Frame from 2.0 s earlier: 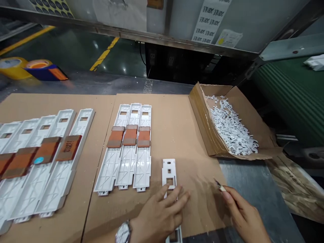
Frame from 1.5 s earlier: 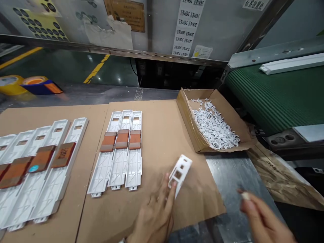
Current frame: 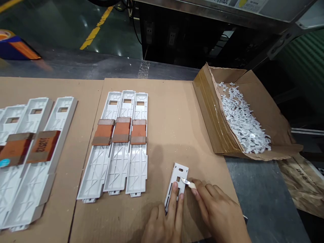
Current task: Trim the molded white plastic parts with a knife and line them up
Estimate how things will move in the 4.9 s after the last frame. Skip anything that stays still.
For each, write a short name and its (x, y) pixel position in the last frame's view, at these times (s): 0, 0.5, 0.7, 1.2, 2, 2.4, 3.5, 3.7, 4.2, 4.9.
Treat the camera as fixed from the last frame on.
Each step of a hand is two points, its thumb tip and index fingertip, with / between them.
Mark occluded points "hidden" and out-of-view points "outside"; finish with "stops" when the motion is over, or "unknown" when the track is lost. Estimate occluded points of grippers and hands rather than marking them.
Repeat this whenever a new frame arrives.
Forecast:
cream utility knife: (193, 186) (193, 184) (193, 181) (206, 170) (182, 138) (203, 167) (188, 182) (189, 185) (189, 187) (189, 187)
left hand: (173, 215)/(182, 193) (172, 213)/(182, 193) (172, 212)/(183, 194) (171, 210)/(182, 195) (172, 207)/(181, 195) (171, 211)/(182, 194) (172, 219)/(181, 197) (173, 218)/(180, 197) stops
right hand: (196, 190)/(191, 181) (198, 183)/(197, 184) (199, 180)/(198, 182) (197, 170)/(198, 173) (185, 163)/(188, 173) (203, 166)/(203, 164) (198, 196)/(192, 182) stops

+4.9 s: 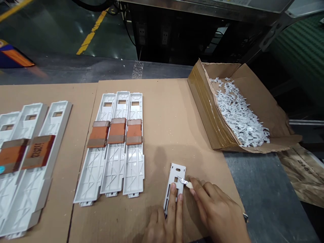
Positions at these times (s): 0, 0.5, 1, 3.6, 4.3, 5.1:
cream utility knife: (190, 186) (189, 186) (189, 185) (222, 192) stops
slotted white plastic strip: (175, 191) (174, 191) (174, 191) outside hidden hidden
long white plastic cover with square hole: outside outside outside outside outside (137, 92)
right hand: (195, 191)/(190, 178) (195, 191)/(190, 179) (196, 189)/(190, 180) outside unknown

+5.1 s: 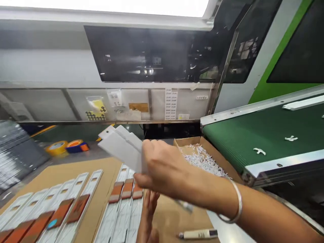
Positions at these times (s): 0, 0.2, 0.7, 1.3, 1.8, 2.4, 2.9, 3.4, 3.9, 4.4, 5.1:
cream utility knife: (198, 234) (197, 234) (195, 233) outside outside outside outside outside outside outside outside
long white plastic cover with square hole: (141, 162) (111, 212) outside outside outside outside outside outside outside outside outside
right hand: (141, 172)/(146, 155) (128, 200)/(132, 184) (193, 237)/(187, 233) outside outside outside outside outside outside outside outside

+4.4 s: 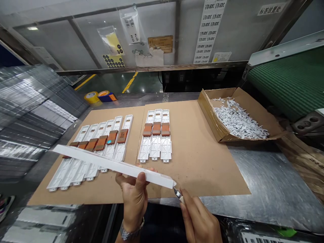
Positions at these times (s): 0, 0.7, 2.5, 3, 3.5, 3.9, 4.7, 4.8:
cream utility knife: (181, 198) (181, 198) hidden hidden hidden (164, 206) stops
long white plastic cover with square hole: (116, 166) (115, 166) hidden (114, 155) (119, 164) (126, 163) (130, 161) (131, 161)

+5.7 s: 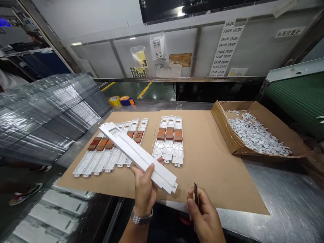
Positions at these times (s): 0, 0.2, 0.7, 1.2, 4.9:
cream utility knife: (196, 201) (185, 198) (185, 197) (182, 195) (207, 153)
long white plastic cover with square hole: (139, 157) (142, 159) (125, 161) (124, 161) (198, 164)
left hand: (155, 162)/(140, 154) (154, 167)/(143, 154) (153, 168)/(130, 160) (153, 168)/(127, 160) (200, 171)/(204, 167)
right hand: (189, 198)/(185, 193) (186, 190)/(179, 177) (188, 206)/(186, 186) (185, 206)/(183, 186) (208, 150)/(208, 155)

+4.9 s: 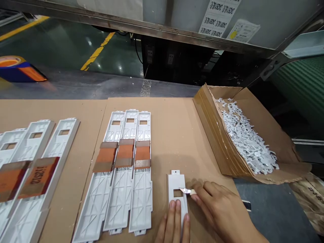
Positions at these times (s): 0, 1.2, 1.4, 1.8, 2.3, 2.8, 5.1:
cream utility knife: (193, 192) (192, 191) (192, 191) (193, 185) (195, 162) hidden outside
long white plastic cover with square hole: (178, 206) (177, 206) (177, 206) (177, 206) (178, 206) (178, 205) (189, 224)
left hand: (181, 228)/(187, 214) (182, 231)/(187, 214) (181, 233)/(187, 214) (181, 230)/(187, 214) (181, 231)/(187, 215) (182, 229)/(187, 215) outside/(191, 233)
right hand: (196, 193)/(194, 190) (195, 189)/(197, 193) (195, 188)/(197, 194) (195, 185)/(198, 188) (188, 175)/(190, 174) unknown

